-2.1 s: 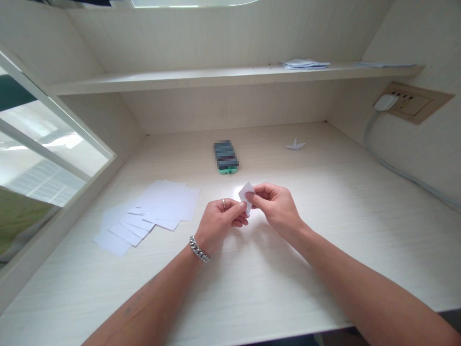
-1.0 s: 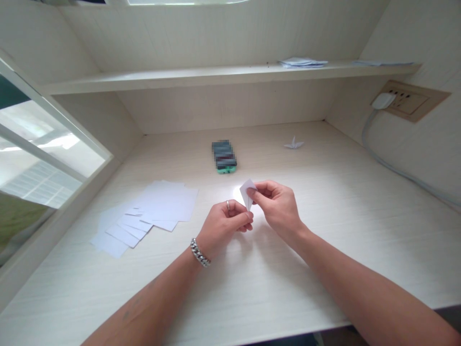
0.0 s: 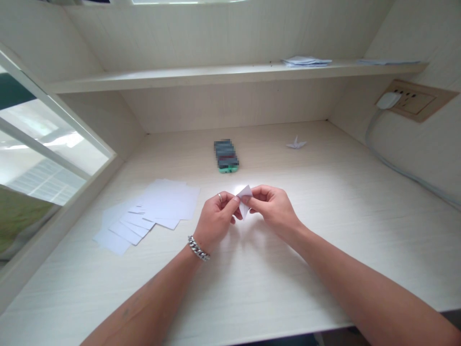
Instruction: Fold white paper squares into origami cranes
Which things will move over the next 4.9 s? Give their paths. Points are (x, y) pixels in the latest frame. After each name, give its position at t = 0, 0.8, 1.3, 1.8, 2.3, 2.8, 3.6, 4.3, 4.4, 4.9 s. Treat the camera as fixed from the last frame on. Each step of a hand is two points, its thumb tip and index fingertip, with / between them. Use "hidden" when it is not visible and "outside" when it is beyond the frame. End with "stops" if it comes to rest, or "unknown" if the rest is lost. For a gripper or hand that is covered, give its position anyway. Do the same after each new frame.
partly folded white paper: (244, 200) (255, 189) (246, 196) (249, 194) (245, 201) (241, 206) (240, 201) (239, 198) (238, 200) (243, 205)
left hand: (242, 198)/(240, 208) (255, 219)/(251, 223) (246, 206)/(243, 213) (251, 208)/(249, 219) (239, 200)/(239, 194) (236, 202)/(238, 201) (241, 198)/(238, 201) (233, 193)/(231, 196) (235, 196)/(234, 199) (239, 202)/(241, 206)
right hand: (242, 198)/(242, 199) (253, 184)/(255, 187) (244, 193)/(246, 196) (247, 191)/(248, 193) (243, 198)/(244, 199) (242, 202)/(242, 199) (241, 200)/(243, 206) (242, 199)/(243, 201) (242, 199)/(241, 200) (246, 203)/(244, 207)

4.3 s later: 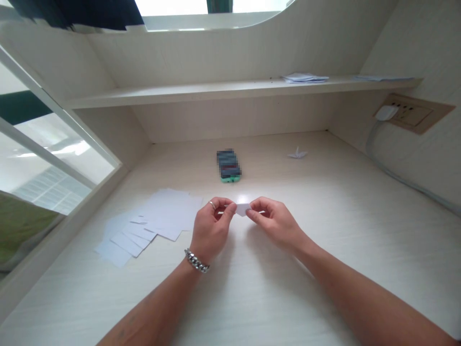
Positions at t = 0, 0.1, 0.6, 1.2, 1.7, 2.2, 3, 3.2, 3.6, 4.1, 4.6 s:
partly folded white paper: (242, 209) (241, 210) (246, 216) (246, 214) (245, 215) (243, 215) (246, 217) (245, 216) (245, 215) (246, 212) (248, 207)
left hand: (236, 204)/(234, 206) (238, 207)/(237, 210) (242, 213)/(243, 217) (239, 211)/(240, 214) (240, 211)/(236, 212) (242, 211)/(240, 213) (242, 215)/(244, 218) (241, 213)/(242, 216) (241, 212)/(240, 215) (244, 209)/(240, 215) (246, 211)/(243, 211)
right hand: (245, 210)/(246, 212) (245, 210)/(244, 211) (248, 214)/(247, 218) (254, 210)/(251, 213) (250, 211)/(249, 216) (244, 212)/(244, 218) (249, 211)/(248, 215) (249, 208)/(249, 211) (250, 208)/(250, 212) (253, 199)/(253, 206) (250, 204)/(251, 200)

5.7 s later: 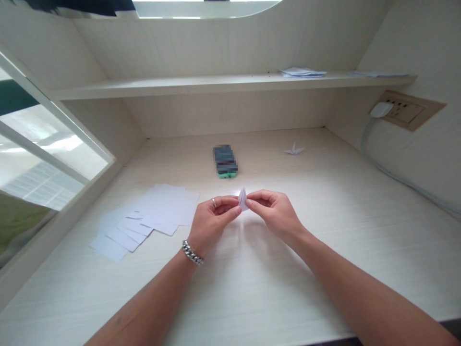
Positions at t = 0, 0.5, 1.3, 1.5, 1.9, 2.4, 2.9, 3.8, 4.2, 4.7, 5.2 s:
partly folded white paper: (243, 200) (242, 207) (241, 210) (241, 210) (242, 212) (242, 213) (246, 216) (244, 216) (240, 218) (239, 216) (238, 207)
left hand: (244, 209)/(240, 204) (242, 206)/(238, 206) (241, 206)/(240, 204) (241, 206)/(241, 203) (240, 207)/(245, 200) (242, 208)/(238, 199) (245, 212)/(241, 202) (245, 210)/(239, 203) (242, 207)/(240, 208) (239, 202)/(237, 208) (241, 206)/(239, 214)
right hand: (245, 202)/(241, 200) (242, 206)/(245, 203) (241, 202)/(243, 202) (243, 202)/(243, 202) (242, 202)/(242, 202) (243, 203)/(249, 202) (243, 201)/(254, 204) (243, 202)/(247, 195) (239, 213)/(241, 219) (236, 213)/(243, 225) (236, 219)/(242, 227)

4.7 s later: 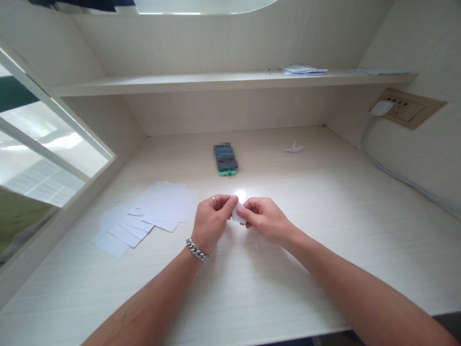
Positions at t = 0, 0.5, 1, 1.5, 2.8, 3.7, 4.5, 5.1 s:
partly folded white paper: (239, 212) (239, 204) (237, 211) (236, 210) (243, 204) (242, 207) (242, 203) (237, 200)
left hand: (240, 199)/(238, 205) (242, 202)/(239, 211) (237, 199)/(231, 205) (224, 186)/(223, 197) (242, 202)/(241, 193) (244, 208)/(245, 202) (243, 205)/(240, 201) (231, 205)/(235, 200)
right hand: (237, 210)/(244, 221) (237, 215)/(243, 223) (233, 218)/(241, 227) (236, 211)/(242, 221) (242, 203)/(238, 195) (241, 203)/(242, 204) (248, 196)/(245, 199) (243, 194)/(242, 206)

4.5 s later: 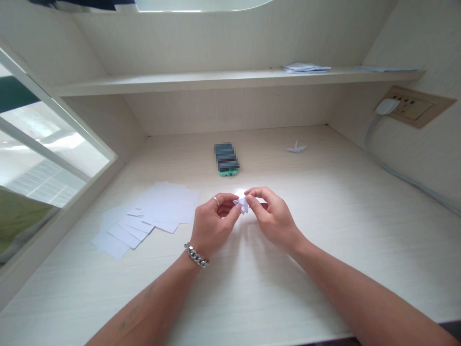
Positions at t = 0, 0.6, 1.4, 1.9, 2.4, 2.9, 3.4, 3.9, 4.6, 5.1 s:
partly folded white paper: (242, 204) (238, 201) (239, 201) (238, 203) (234, 203) (239, 202) (243, 200) (242, 204) (238, 213) (233, 206)
left hand: (243, 206)/(240, 202) (232, 207)/(236, 201) (231, 204)/(233, 198) (245, 208)/(240, 196) (240, 200)/(231, 187) (245, 206)/(235, 192) (240, 202)/(234, 190) (242, 205)/(232, 191) (240, 201)/(235, 212) (231, 192)/(229, 201)
right hand: (249, 197)/(245, 200) (243, 195)/(242, 207) (243, 205)/(244, 212) (242, 204)/(243, 214) (239, 207)/(244, 210) (241, 203)/(246, 208) (242, 198)/(246, 207) (241, 201)/(245, 214) (236, 209)/(242, 221) (233, 211)/(237, 217)

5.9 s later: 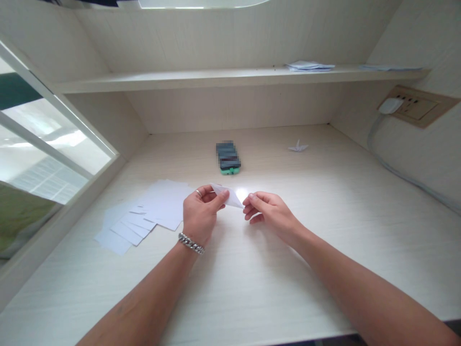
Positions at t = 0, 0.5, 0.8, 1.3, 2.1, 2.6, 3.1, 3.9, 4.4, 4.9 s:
partly folded white paper: (229, 197) (242, 203) (243, 201) (245, 207) (245, 210) (238, 201) (248, 198) (254, 194) (252, 201) (243, 201)
left hand: (233, 191)/(223, 189) (245, 200)/(237, 194) (249, 205)/(241, 197) (244, 200)/(241, 200) (240, 201)/(238, 195) (242, 203)/(232, 199) (244, 203)/(234, 202) (238, 199)/(231, 197) (248, 207)/(245, 215) (241, 198)/(239, 206)
right hand: (245, 195)/(245, 207) (244, 199)/(245, 208) (245, 198)/(248, 206) (241, 202)/(244, 210) (245, 210)/(249, 218) (241, 207)/(241, 202) (247, 194)/(246, 203) (252, 191)/(253, 196) (245, 201)/(249, 199) (244, 199)/(248, 208)

